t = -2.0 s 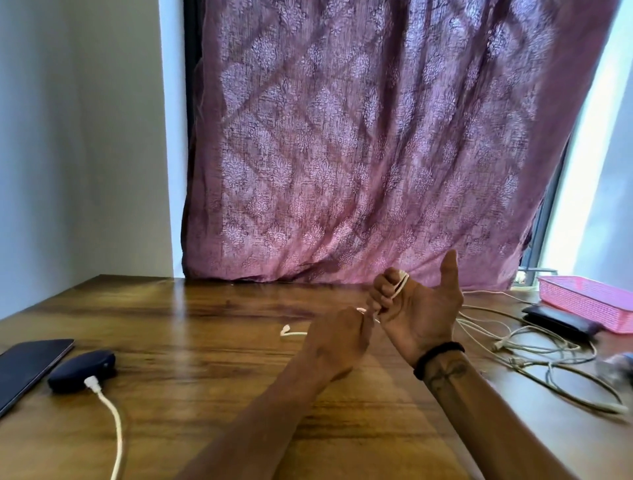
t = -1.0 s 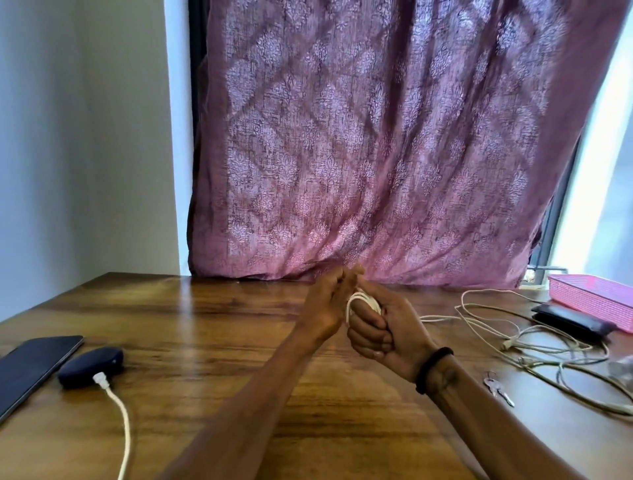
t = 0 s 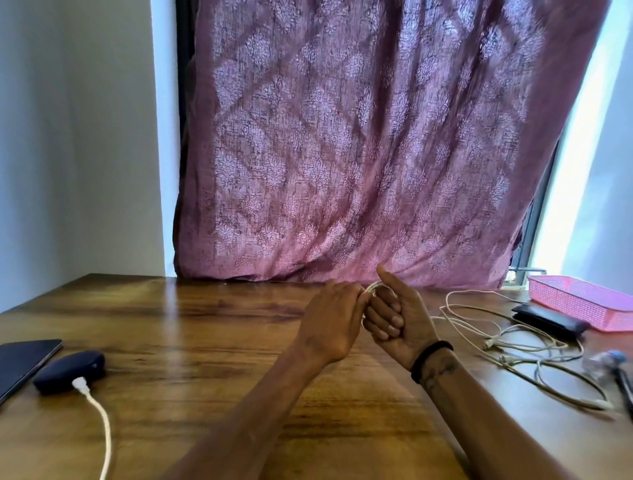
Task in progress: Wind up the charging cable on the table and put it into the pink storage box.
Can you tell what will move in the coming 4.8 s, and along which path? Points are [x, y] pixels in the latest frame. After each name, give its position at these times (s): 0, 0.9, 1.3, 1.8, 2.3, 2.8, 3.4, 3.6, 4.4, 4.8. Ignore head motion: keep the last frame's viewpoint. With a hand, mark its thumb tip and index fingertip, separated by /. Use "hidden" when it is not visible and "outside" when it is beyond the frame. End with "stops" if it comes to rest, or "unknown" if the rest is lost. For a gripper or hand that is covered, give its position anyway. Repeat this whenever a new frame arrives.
white charging cable: [375, 288] [348, 303] [343, 305] [351, 307] [349, 310] [348, 306] [360, 305] [362, 308] [352, 313] [355, 298]
left hand: [367, 292]/[359, 306] [338, 288]/[338, 287] [354, 292]/[348, 283] [341, 289]/[338, 283] [342, 296]/[339, 297] [352, 330]/[357, 309] [357, 312]/[351, 297] [356, 312]/[354, 291] [353, 289]/[354, 295] [332, 283]/[330, 286]
right hand: [378, 270]/[399, 310] [353, 296]/[351, 314] [348, 301]/[342, 321] [360, 301]/[354, 317] [361, 303]/[354, 320] [349, 300]/[344, 315] [367, 305]/[358, 318] [363, 306]/[357, 322] [360, 308]/[356, 326] [366, 291]/[360, 307]

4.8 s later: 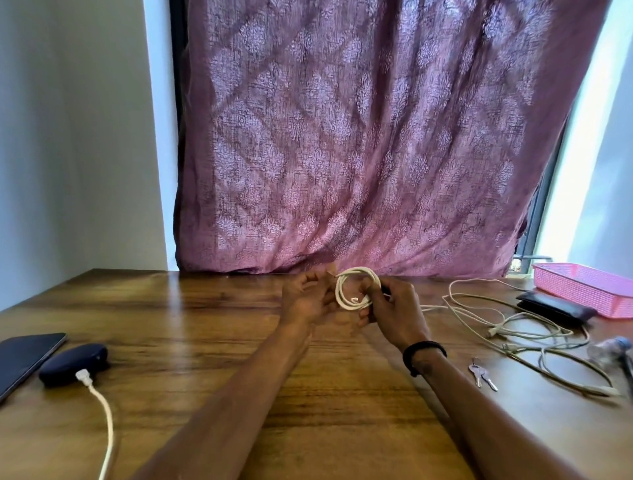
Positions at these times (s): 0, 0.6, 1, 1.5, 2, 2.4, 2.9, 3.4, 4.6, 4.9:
white charging cable: [356, 288] [358, 290] [356, 296] [344, 317] [390, 298] [577, 281] [585, 295] [546, 264] [186, 300] [182, 301]
pink storage basket: [586, 289] [586, 289] [586, 289] [586, 289] [586, 289] [586, 289] [592, 281] [507, 250] [229, 314] [214, 310]
left hand: [332, 273]/[331, 277] [353, 284]/[354, 286] [354, 288]/[353, 292] [336, 292]/[332, 303] [352, 270]/[364, 287] [514, 257]/[523, 274] [519, 260]/[526, 279] [433, 239]/[432, 255] [158, 306]/[157, 285] [155, 288]/[151, 278]
right hand: [366, 281]/[361, 297] [364, 284]/[358, 296] [361, 290]/[357, 294] [351, 303]/[356, 315] [399, 294]/[399, 303] [579, 280]/[613, 271] [582, 295]/[602, 298] [550, 260]/[552, 264] [202, 298]/[212, 299] [208, 294]/[212, 290]

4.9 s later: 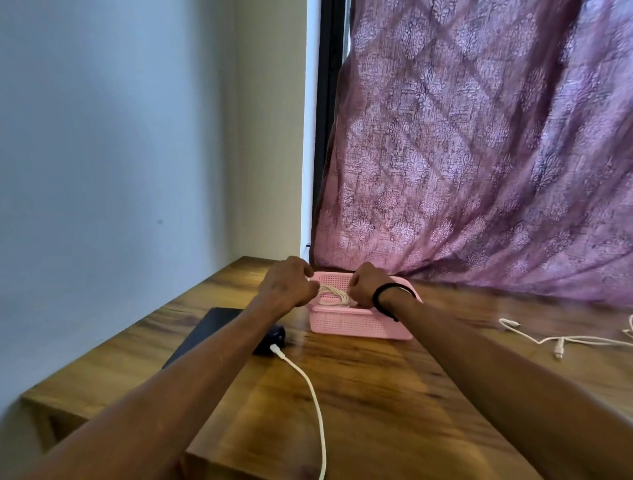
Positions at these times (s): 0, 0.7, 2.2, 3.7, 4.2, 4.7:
white charging cable: [590, 339] [562, 336] [524, 305] [588, 293] [507, 304] [586, 290]
left hand: [317, 283]/[311, 272] [538, 351]/[528, 336] [521, 286]/[545, 306] [573, 319]/[543, 328] [540, 277]/[506, 290] [598, 346]/[559, 347]
right hand: [350, 292]/[351, 288] [568, 338]/[587, 357] [557, 280]/[535, 272] [627, 266]/[598, 271] [541, 294]/[563, 321] outside/[622, 264]

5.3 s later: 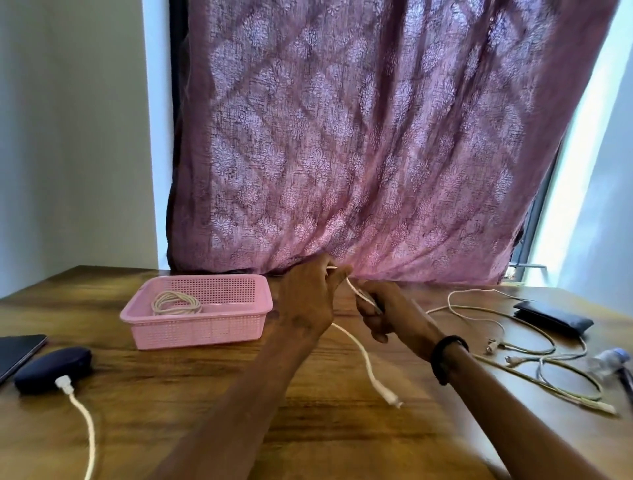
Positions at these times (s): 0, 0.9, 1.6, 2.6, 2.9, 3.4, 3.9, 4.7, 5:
white charging cable: [356, 292] [387, 286] [372, 284] [380, 290] [360, 282] [353, 288] [356, 293] [353, 302] [359, 296]
left hand: [353, 264]/[335, 274] [386, 299]/[361, 298] [358, 271]/[354, 278] [376, 277]/[377, 287] [346, 268]/[350, 274] [348, 271]/[351, 268] [363, 292]/[355, 269] [335, 288]/[338, 280] [329, 279]/[338, 270]
right hand: [359, 279]/[371, 310] [380, 278]/[373, 301] [373, 261]/[400, 300] [391, 255]/[401, 292] [363, 278]/[352, 286] [359, 293]/[344, 297] [361, 296]/[350, 297] [359, 298]/[355, 298] [366, 294]/[360, 296]

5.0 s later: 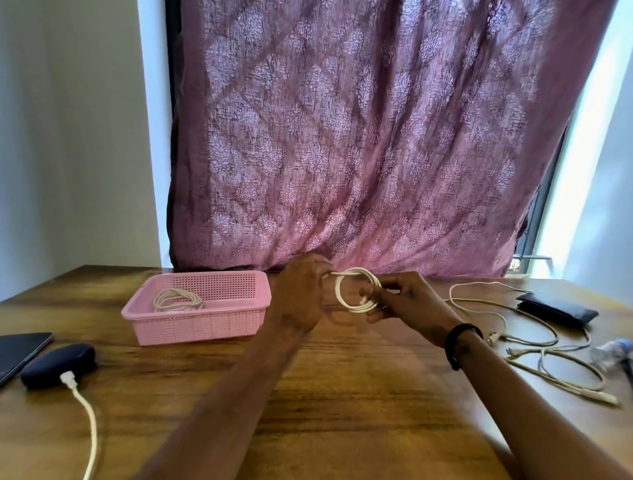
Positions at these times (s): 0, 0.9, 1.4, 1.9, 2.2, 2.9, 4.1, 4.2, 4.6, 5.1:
white charging cable: [357, 290] [358, 280] [362, 281] [363, 289] [356, 299] [235, 279] [232, 301] stops
yellowish charging cable: [518, 364] [518, 364] [518, 364] [518, 364] [518, 364] [518, 364] [454, 340] [469, 344] [484, 323] [403, 296]
left hand: [327, 274]/[337, 265] [351, 271]/[351, 266] [355, 280]/[350, 271] [346, 290]/[346, 286] [343, 303]/[340, 289] [212, 287]/[210, 280] [415, 331]/[418, 325] [429, 339]/[433, 323] [362, 295]/[374, 286] [349, 290]/[345, 265]
right hand: [365, 288]/[359, 290] [364, 286]/[352, 285] [372, 284]/[358, 286] [373, 294]/[367, 292] [371, 308]/[372, 303] [240, 284]/[255, 278] [461, 336]/[459, 330] [479, 345]/[477, 338] [371, 299]/[370, 294] [395, 271]/[413, 299]

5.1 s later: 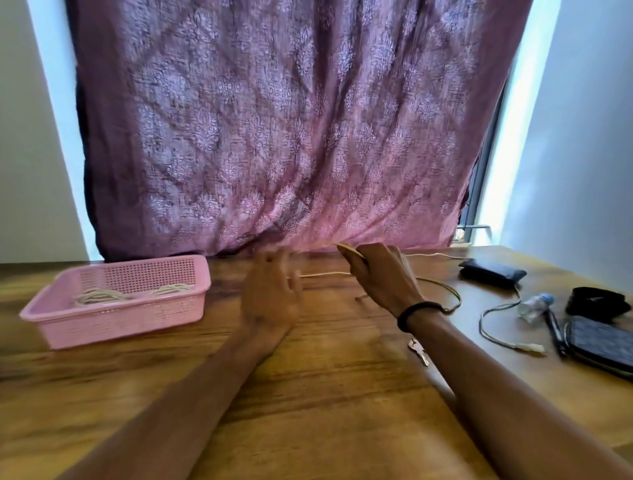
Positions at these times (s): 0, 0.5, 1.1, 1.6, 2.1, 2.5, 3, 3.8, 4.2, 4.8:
yellowish charging cable: [334, 267] [302, 244] [317, 231] [301, 239] [341, 262] [281, 281] [329, 255] [334, 235] [277, 279] [331, 244]
left hand: [296, 269]/[291, 243] [249, 238]/[250, 224] [319, 224]/[332, 248] [277, 242]/[279, 247] [340, 274]/[330, 276] [305, 234]/[286, 258] [320, 265]/[324, 290] [323, 250]/[307, 273] [284, 215]/[273, 253] [321, 260]/[315, 289]
right hand: [341, 246]/[361, 273] [339, 249]/[350, 270] [337, 245]/[341, 271] [344, 243]/[355, 258] [354, 236]/[336, 238] [298, 276]/[293, 294] [344, 225]/[336, 234] [334, 239]/[333, 233] [296, 273]/[307, 302] [383, 202]/[347, 228]

